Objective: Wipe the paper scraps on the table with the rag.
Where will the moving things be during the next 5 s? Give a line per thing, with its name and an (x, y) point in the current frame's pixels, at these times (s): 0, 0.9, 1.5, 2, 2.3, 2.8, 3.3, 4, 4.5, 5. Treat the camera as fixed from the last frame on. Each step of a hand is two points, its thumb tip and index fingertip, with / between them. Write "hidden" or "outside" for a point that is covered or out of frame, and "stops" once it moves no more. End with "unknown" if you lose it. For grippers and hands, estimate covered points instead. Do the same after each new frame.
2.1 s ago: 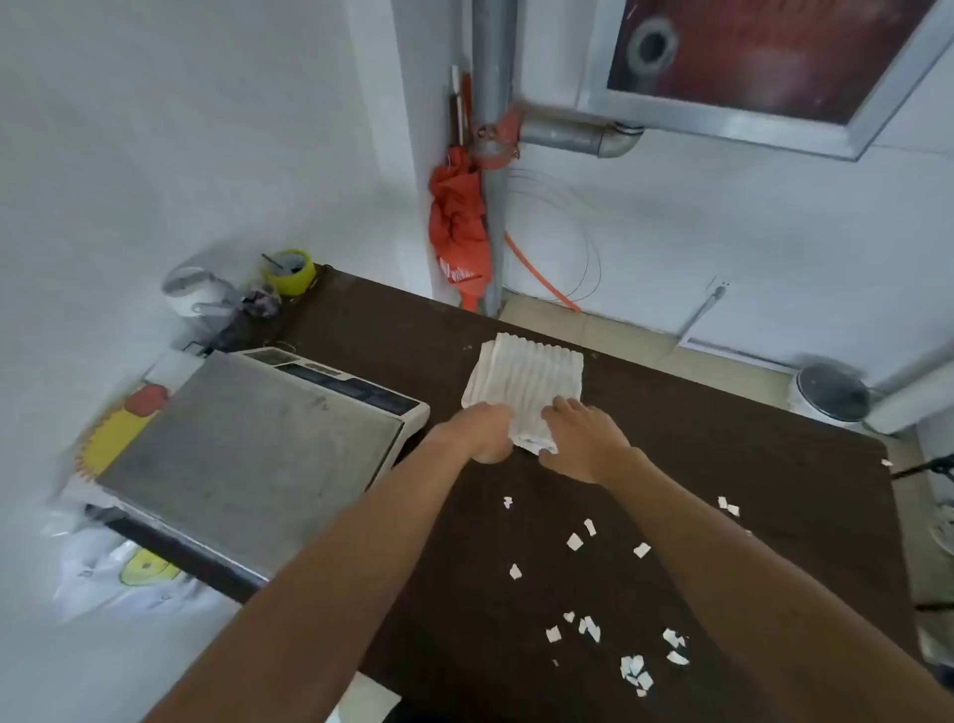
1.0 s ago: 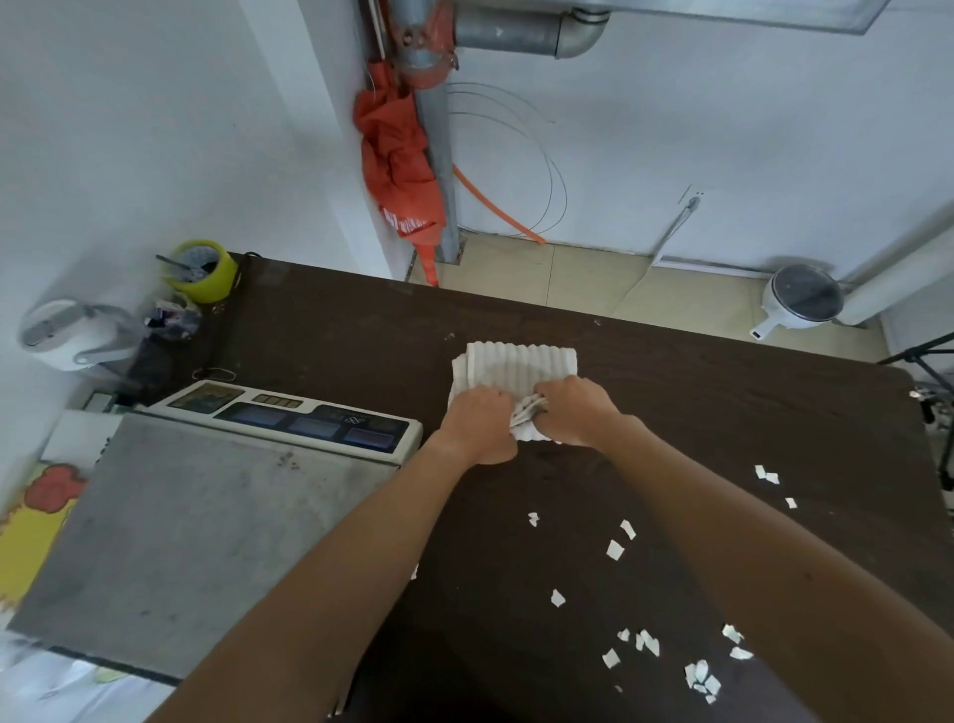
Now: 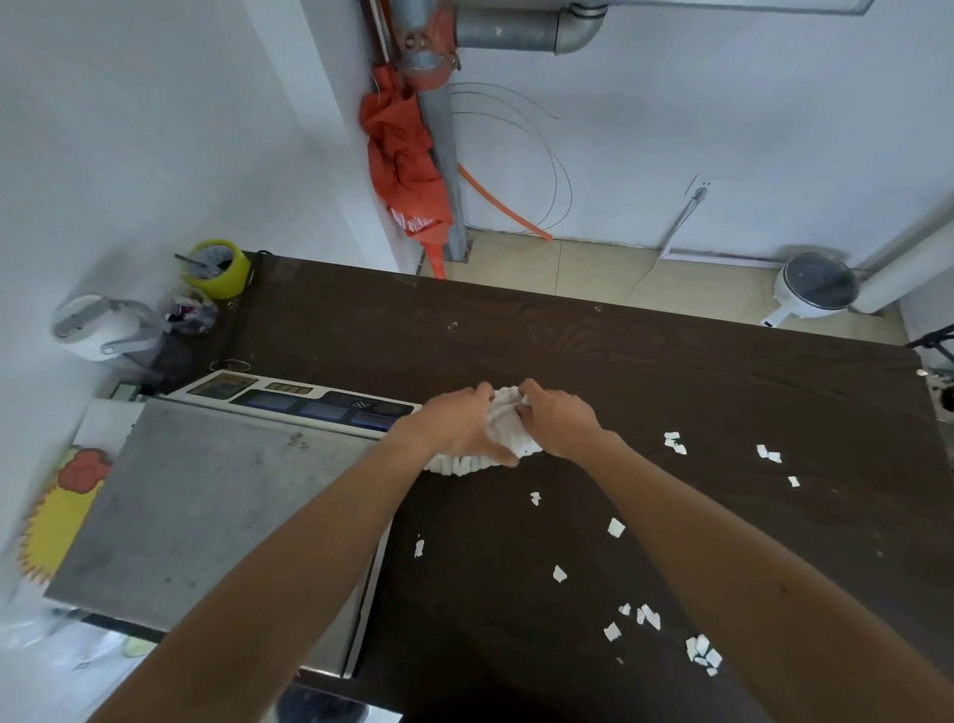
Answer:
white ribbed rag: (498, 429) (496, 425) (508, 451) (564, 516) (628, 538) (484, 539) (474, 579) (631, 604) (422, 645) (520, 639)
white paper scraps: (656, 616) (656, 616) (656, 616) (656, 616) (656, 616) (656, 616) (656, 616) (667, 527) (668, 564) (668, 564)
left hand: (516, 455)/(488, 401) (510, 419)/(466, 407) (525, 468)/(477, 443) (582, 540)/(531, 516) (631, 557)/(585, 528) (490, 563)/(441, 549) (495, 595)/(438, 567) (660, 622)/(606, 601) (445, 670)/(403, 665) (542, 664)/(498, 643)
right hand: (522, 402)/(526, 391) (519, 398)/(525, 394) (533, 461)/(509, 402) (604, 506)/(555, 475) (666, 527)/(621, 487) (605, 536)/(605, 464) (765, 620)/(775, 607) (685, 616)/(698, 613) outside/(422, 662) (526, 667)/(539, 657)

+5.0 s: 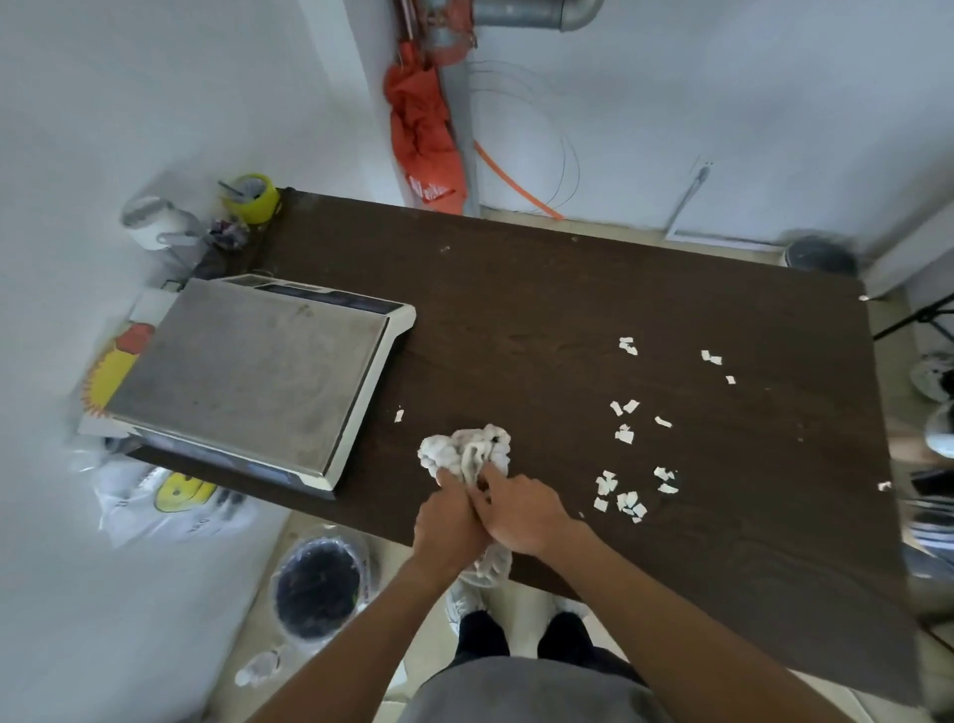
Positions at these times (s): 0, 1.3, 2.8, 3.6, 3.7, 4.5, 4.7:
white ribbed rag: (470, 474) (454, 442) (462, 279) (571, 234) (595, 239) (637, 356) (641, 381)
left hand: (487, 498)/(454, 484) (478, 481)/(450, 473) (467, 305)/(450, 302) (556, 240)/(552, 228) (575, 248)/(574, 231) (620, 358)/(638, 333) (628, 381)/(641, 360)
right hand: (469, 482)/(484, 488) (464, 460)/(461, 434) (473, 333)/(462, 283) (555, 287)/(565, 244) (573, 294)/(584, 248) (649, 357)/(642, 321) (655, 385)/(644, 353)

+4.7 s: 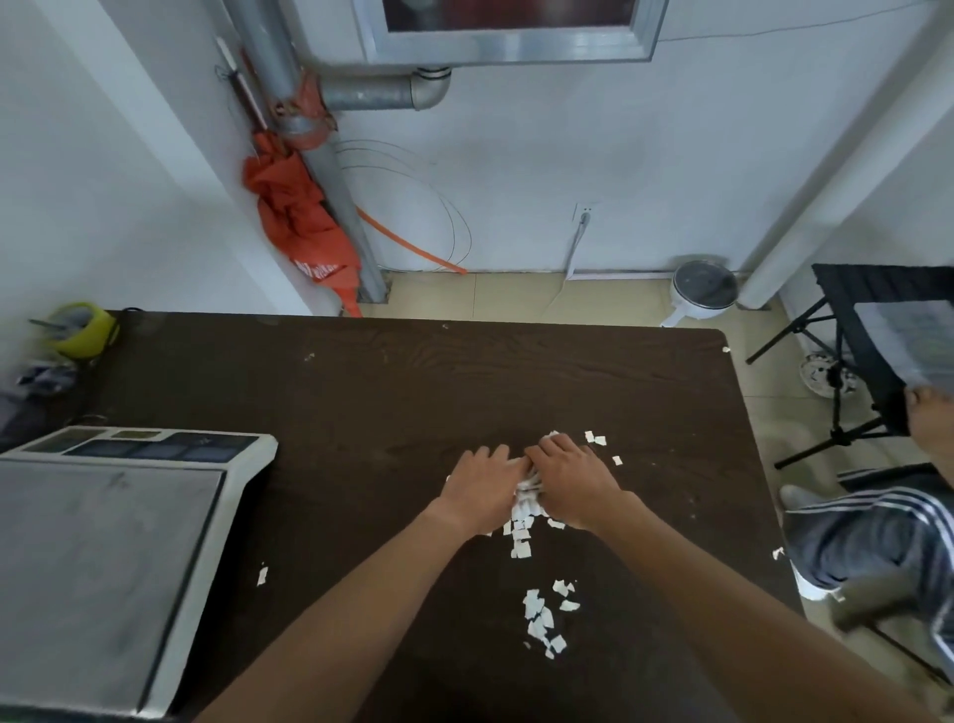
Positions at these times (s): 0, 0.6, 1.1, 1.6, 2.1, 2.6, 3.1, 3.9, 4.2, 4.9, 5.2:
white ribbed rag: (526, 484) (551, 537) (461, 474) (457, 423) (567, 409) (621, 473) (609, 572) (467, 447) (493, 493) (540, 520) (554, 504)
white paper scraps: (538, 581) (543, 603) (550, 613) stops
left hand: (511, 488)/(524, 460) (536, 552)/(544, 519) (460, 485)/(435, 465) (451, 430)/(425, 415) (556, 415)/(539, 394) (598, 458)/(608, 427) (581, 528)/(610, 513) (444, 451)/(442, 428) (473, 497)/(463, 472) (524, 519)/(522, 495) (538, 503)/(543, 469)
right hand: (540, 488)/(527, 450) (566, 545)/(549, 504) (486, 465)/(461, 438) (477, 412)/(448, 388) (591, 399)/(564, 375) (633, 473)/(643, 453) (605, 564)/(628, 558) (490, 441)/(473, 412) (516, 486)/(497, 457) (560, 529)/(549, 480) (575, 514)/(555, 467)

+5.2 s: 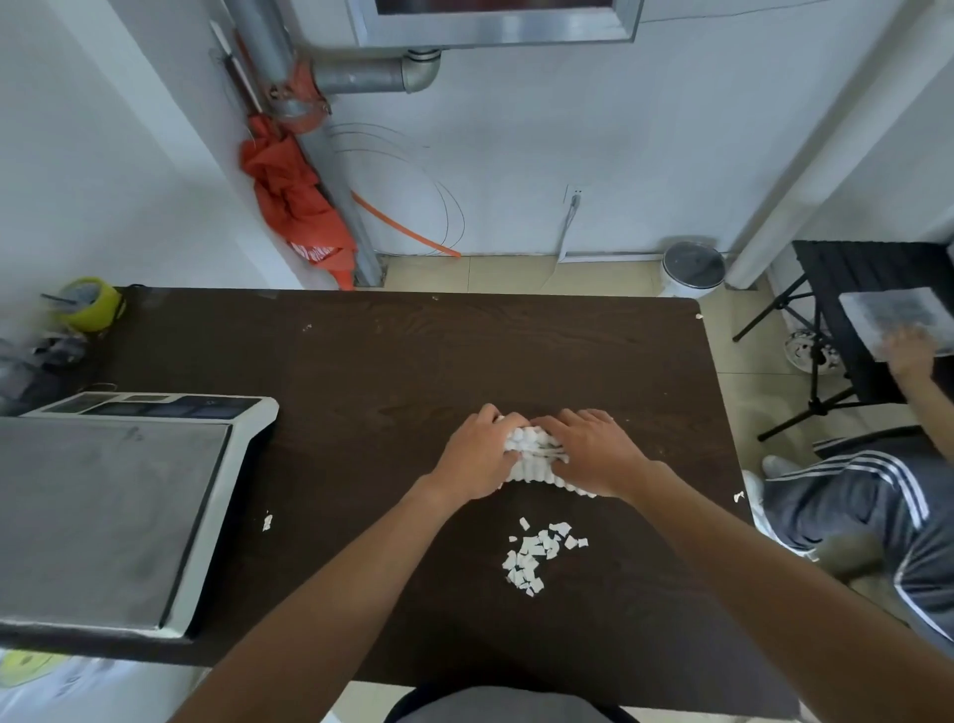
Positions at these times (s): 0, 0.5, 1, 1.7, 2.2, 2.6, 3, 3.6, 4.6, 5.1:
white ribbed rag: (534, 453) (547, 511) (553, 439) (521, 412) (440, 355) (435, 349) (519, 318) (619, 348) (526, 489) (578, 393)
left hand: (519, 451)/(524, 422) (530, 498)/(542, 474) (471, 453)/(453, 418) (472, 498)/(451, 406) (474, 494)/(449, 411) (474, 496)/(451, 405) (474, 496)/(452, 405) (475, 496)/(451, 405) (466, 515)/(448, 410) (466, 512)/(449, 409)
right hand: (552, 461)/(535, 420) (561, 509)/(554, 486) (573, 447)/(575, 414) (552, 415)/(521, 389) (455, 353)/(430, 338) (445, 348)/(425, 331) (535, 312)/(519, 293) (628, 358)/(648, 351) (554, 486)/(535, 460) (614, 393)/(589, 368)

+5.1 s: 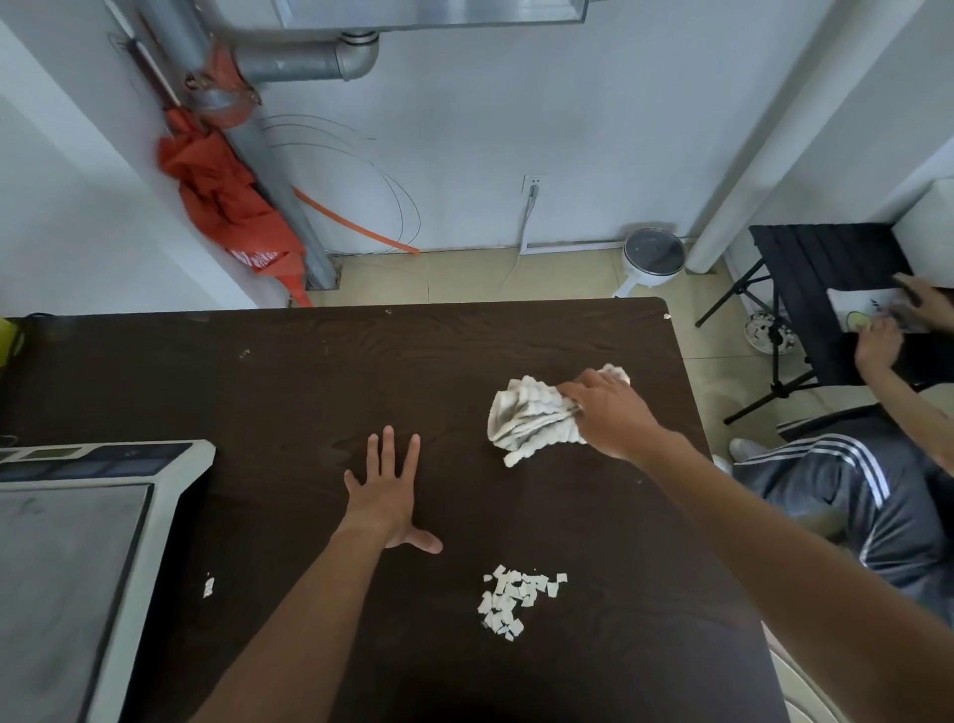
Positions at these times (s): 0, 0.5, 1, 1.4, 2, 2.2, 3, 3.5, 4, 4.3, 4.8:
white ribbed rag: (547, 411) (556, 370) (614, 329) (638, 376) (675, 529) (639, 574) (627, 389) (591, 330) (501, 457) (494, 561) (557, 547)
left hand: (434, 554)/(409, 438) (438, 552)/(412, 436) (441, 554)/(412, 435) (438, 553)/(411, 434) (439, 556)/(409, 480) (437, 599)/(417, 521) (430, 642)/(413, 547) (428, 643)/(410, 543) (425, 643)/(409, 544) (440, 639)/(393, 543) (526, 583)/(551, 497)
right hand: (585, 410)/(557, 384) (585, 368)/(565, 343) (645, 335)/(638, 319) (674, 385)/(663, 362) (702, 557)/(707, 529) (653, 600)/(675, 575) (643, 403)/(662, 388) (616, 347)/(620, 323) (534, 472)/(525, 439) (534, 565)/(516, 527) (575, 566)/(574, 522)

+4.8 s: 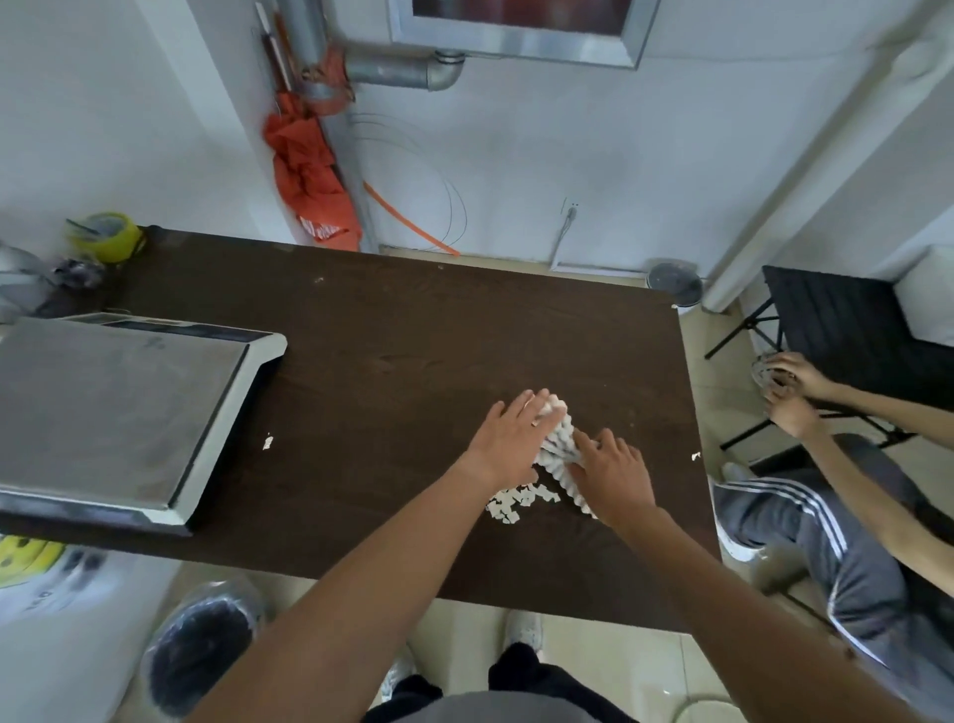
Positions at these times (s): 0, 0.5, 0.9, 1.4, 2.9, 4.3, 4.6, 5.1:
white ribbed rag: (558, 447) (526, 463) (483, 486) (466, 452) (425, 473) (369, 478) (423, 486) (509, 456)
white paper scraps: (514, 499) (506, 500) (479, 531) (470, 556) stops
left hand: (529, 470)/(559, 403) (495, 449)/(527, 419) (461, 488)/(480, 450) (440, 462)/(451, 423) (402, 499)/(395, 469) (382, 523)/(357, 499) (422, 540)/(404, 517) (485, 479)/(486, 451)
right hand: (570, 465)/(574, 435) (541, 480)/(546, 448) (499, 504)/(502, 467) (488, 467)/(481, 426) (448, 486)/(419, 449) (376, 502)/(354, 482) (431, 518)/(409, 491) (521, 471)/(517, 425)

